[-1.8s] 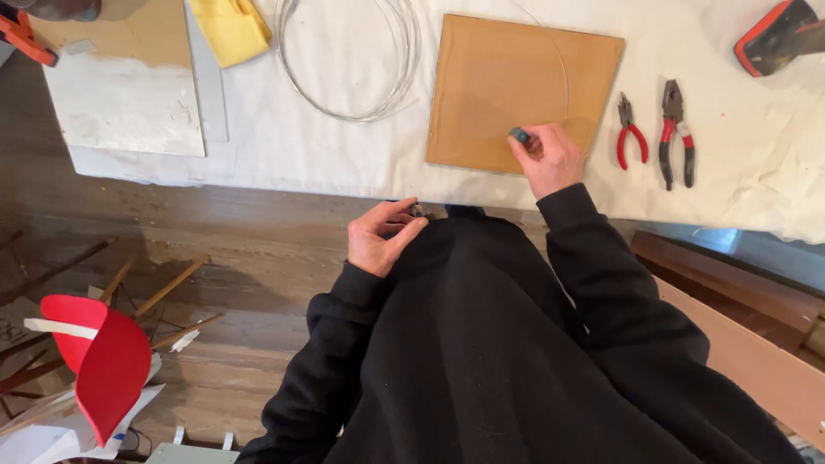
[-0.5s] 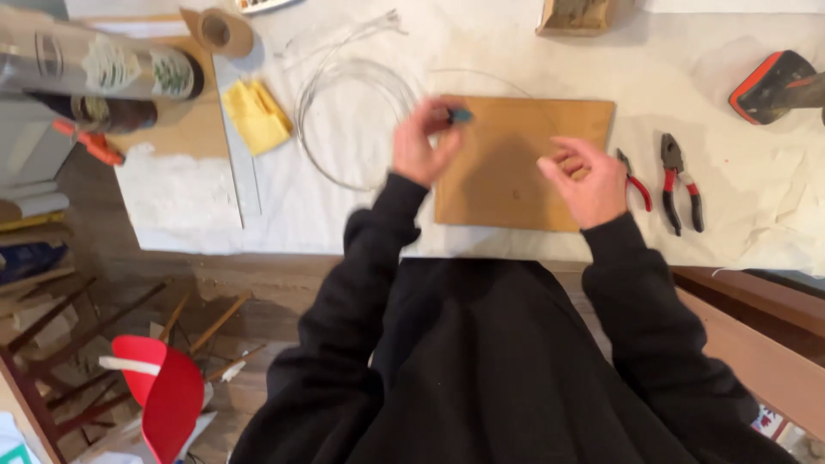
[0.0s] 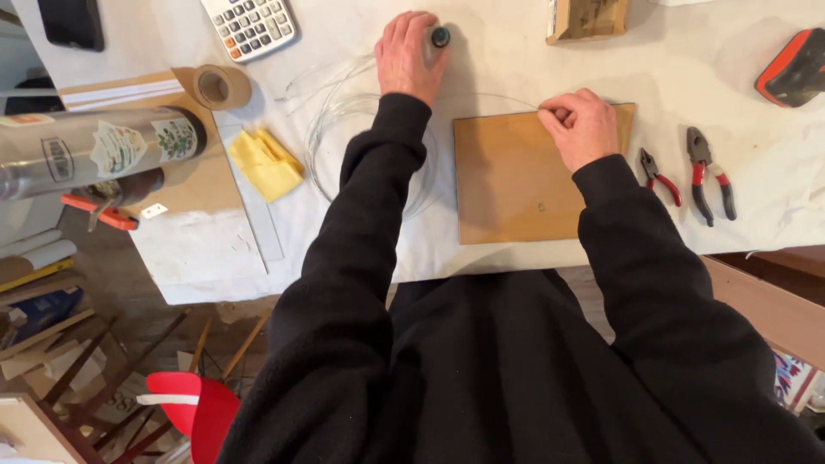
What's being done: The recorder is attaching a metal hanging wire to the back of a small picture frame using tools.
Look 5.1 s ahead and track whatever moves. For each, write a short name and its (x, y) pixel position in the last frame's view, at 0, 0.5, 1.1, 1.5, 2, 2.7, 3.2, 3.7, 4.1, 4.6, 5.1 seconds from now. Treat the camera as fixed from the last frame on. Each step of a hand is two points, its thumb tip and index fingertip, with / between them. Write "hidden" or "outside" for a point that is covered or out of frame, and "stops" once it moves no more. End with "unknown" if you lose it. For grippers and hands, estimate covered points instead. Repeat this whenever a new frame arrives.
short piece of metal wire: (496, 97) (492, 103) (583, 255) (584, 255) (554, 235) (543, 228) (546, 225) (544, 225) stops
left hand: (445, 46)/(435, 22) (482, 170)/(476, 163) (550, 236)/(556, 230) (547, 252)/(554, 248) (496, 228)/(495, 228) (467, 220)/(461, 221) (461, 219)/(457, 219) (460, 218)/(457, 217) (460, 219)/(457, 218) (459, 220)/(455, 219) (454, 220)/(450, 217)
right hand: (542, 115)/(545, 108) (521, 108)/(526, 108) (609, 256)/(609, 254) (634, 238)/(625, 234) (628, 226)/(630, 214) (629, 218)/(643, 204) (630, 213)/(641, 206) (630, 214)/(638, 208) (630, 215)/(637, 208) (630, 218)/(662, 204) (629, 217)/(659, 201)

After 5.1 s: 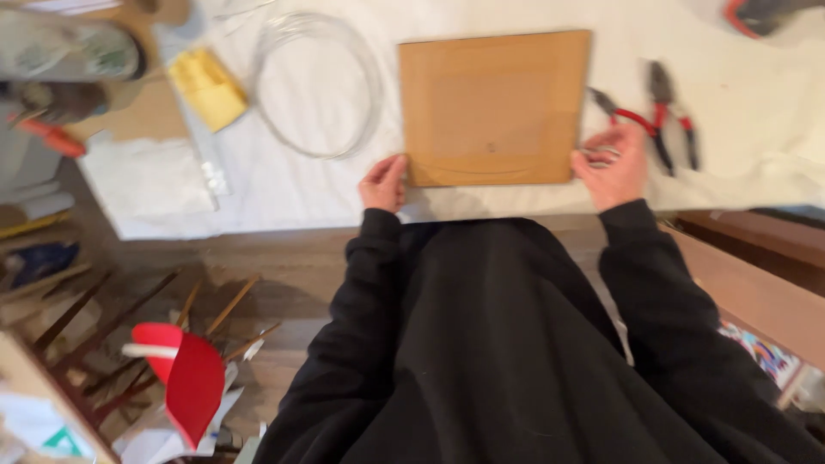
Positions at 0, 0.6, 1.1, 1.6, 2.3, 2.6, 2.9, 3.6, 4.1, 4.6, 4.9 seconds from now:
short piece of metal wire: (490, 171) (487, 170) (484, 174) (573, 151) (524, 124) (492, 172) (491, 192) (331, 250) (364, 205) (362, 179) (350, 210)
small red-handled pliers: (619, 113) (619, 113) (619, 113) (619, 113) (619, 113) (624, 137) (596, 169) (438, 258) (428, 254) (406, 221) (386, 261)
left hand: (401, 160)/(400, 159) (402, 157)/(402, 158) (400, 158)/(400, 160) (470, 247)/(465, 230) (495, 224)/(495, 208) (506, 249)/(507, 220) (483, 269)/(483, 234) (335, 317)/(327, 287) (331, 297)/(322, 256) (404, 266)/(416, 244) (354, 323)/(394, 314)
right hand: (577, 154)/(608, 135) (576, 152)/(605, 137) (571, 153)/(595, 139) (646, 108)/(695, 95) (621, 169)/(650, 137) (628, 155)/(641, 141) (607, 194)/(593, 184) (416, 284)/(400, 261) (399, 285)/(389, 267) (413, 261)/(390, 200) (367, 220)/(362, 162)

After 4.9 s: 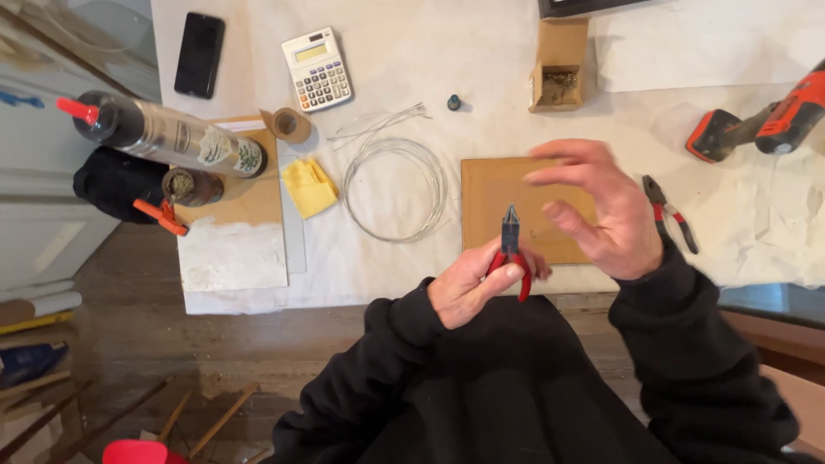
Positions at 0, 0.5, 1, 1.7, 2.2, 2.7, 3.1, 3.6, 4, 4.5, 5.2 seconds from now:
short piece of metal wire: (518, 196) (510, 230) (512, 234) (509, 220) (520, 227) (538, 250) (534, 250) (532, 233) (534, 228) (549, 233) (551, 273)
small red-handled pliers: (511, 250) (490, 256) (492, 258) (487, 249) (489, 246) (496, 272) (488, 273) (498, 263) (503, 258) (501, 265) (508, 291)
left hand: (518, 267)/(537, 269) (500, 270)/(509, 272) (499, 263)/(511, 276) (497, 258)/(498, 271) (497, 258)/(495, 269) (508, 287)/(502, 296) (498, 287)/(499, 299) (508, 277)/(511, 290) (511, 272)/(515, 287) (507, 282)/(508, 294) (520, 307)/(502, 313)
right hand: (550, 188)/(548, 158) (517, 225)/(503, 221) (521, 224)/(510, 223) (520, 225)/(512, 220) (529, 244)/(535, 232) (605, 221)/(558, 217) (567, 269)/(542, 238) (556, 250)/(546, 233) (557, 239)/(550, 222) (574, 235)/(559, 209) (594, 265)/(551, 243)

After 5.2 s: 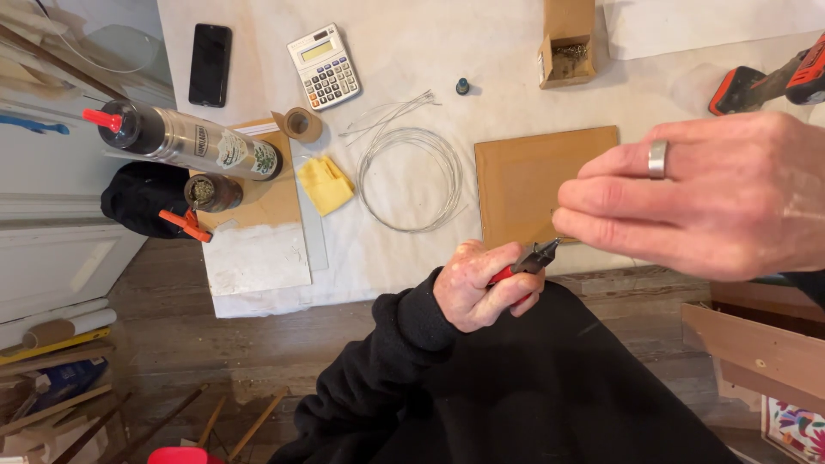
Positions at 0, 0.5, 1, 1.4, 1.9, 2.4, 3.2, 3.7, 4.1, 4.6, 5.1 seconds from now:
short piece of metal wire: (565, 238) (563, 226) (546, 207) (560, 216) (567, 220) (567, 220) (567, 211) (571, 228) (575, 220) (571, 219) (574, 209)
small red-handled pliers: (523, 267) (519, 259) (519, 248) (517, 243) (518, 245) (527, 248) stops
left hand: (536, 277)/(519, 285) (526, 269)/(516, 282) (529, 261)/(530, 266) (524, 257)/(509, 261) (527, 255)/(521, 268) (535, 261)/(526, 268) (537, 255)/(534, 267) (533, 263)/(518, 267) (535, 259)/(530, 269) (539, 261)/(528, 270) (541, 254)/(534, 268)
right hand: (609, 225)/(562, 205) (604, 242)/(577, 209) (568, 225)/(564, 197) (573, 227)/(575, 201) (573, 244)/(570, 211) (585, 214)/(580, 207) (591, 211)/(585, 187) (588, 222)/(585, 228) (581, 244)/(582, 209) (592, 209)/(581, 202) (599, 218)/(599, 179)

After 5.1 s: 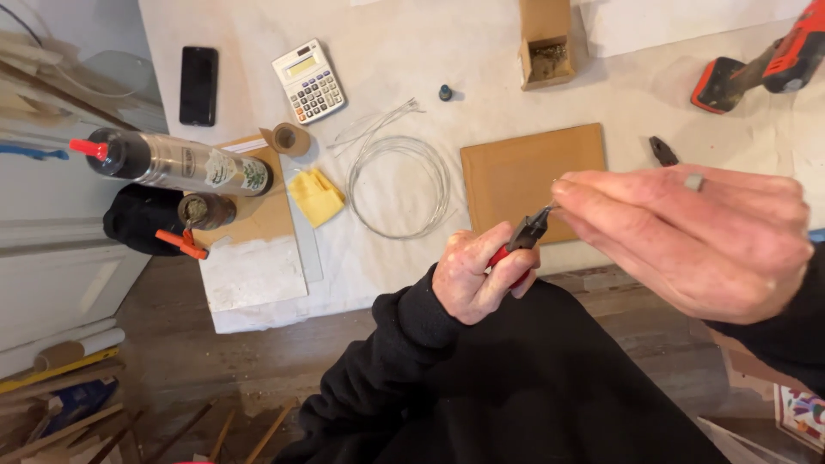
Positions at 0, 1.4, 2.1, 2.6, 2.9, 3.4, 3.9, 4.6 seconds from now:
short piece of metal wire: (557, 206) (620, 214) (553, 211) (561, 215) (595, 198) (557, 203) (566, 206) (631, 214)
left hand: (530, 253)/(524, 266) (531, 260)/(518, 272) (524, 258)/(516, 270) (524, 254)/(504, 256) (526, 249)/(518, 257) (526, 250)/(516, 262) stops
right hand: (580, 215)/(574, 177) (568, 231)/(572, 197) (574, 227)/(567, 191) (575, 213)/(566, 219) (568, 226)/(562, 206) (565, 221)/(569, 190) (572, 220)/(579, 185) (617, 224)/(571, 178)

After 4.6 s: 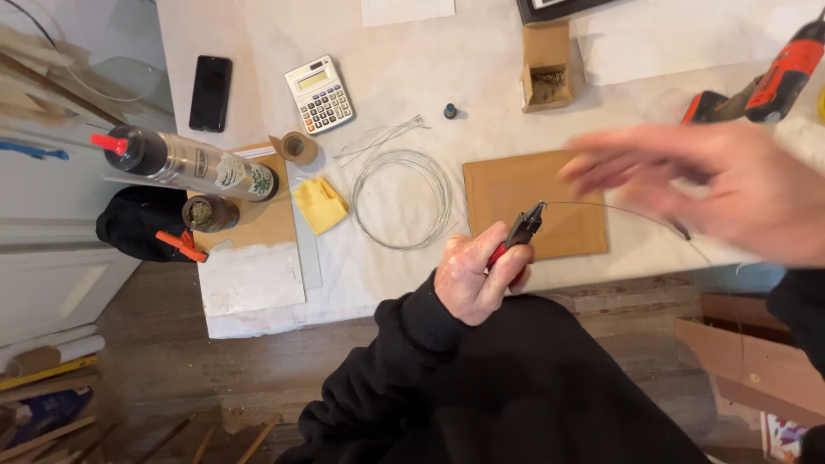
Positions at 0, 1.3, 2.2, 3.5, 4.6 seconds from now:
short piece of metal wire: (625, 210) (577, 268) (528, 209) (273, 287) (245, 299)
small red-handled pliers: (514, 240) (587, 296) (601, 280) (331, 319) (303, 283)
left hand: (524, 249)/(519, 261) (547, 283)/(555, 271) (566, 271)/(558, 255) (310, 319)/(293, 292) (270, 307)/(271, 297)
right hand: (613, 217)/(570, 175) (585, 311)/(590, 320) (597, 293)/(595, 270) (323, 329)/(326, 319) (297, 297)/(299, 293)

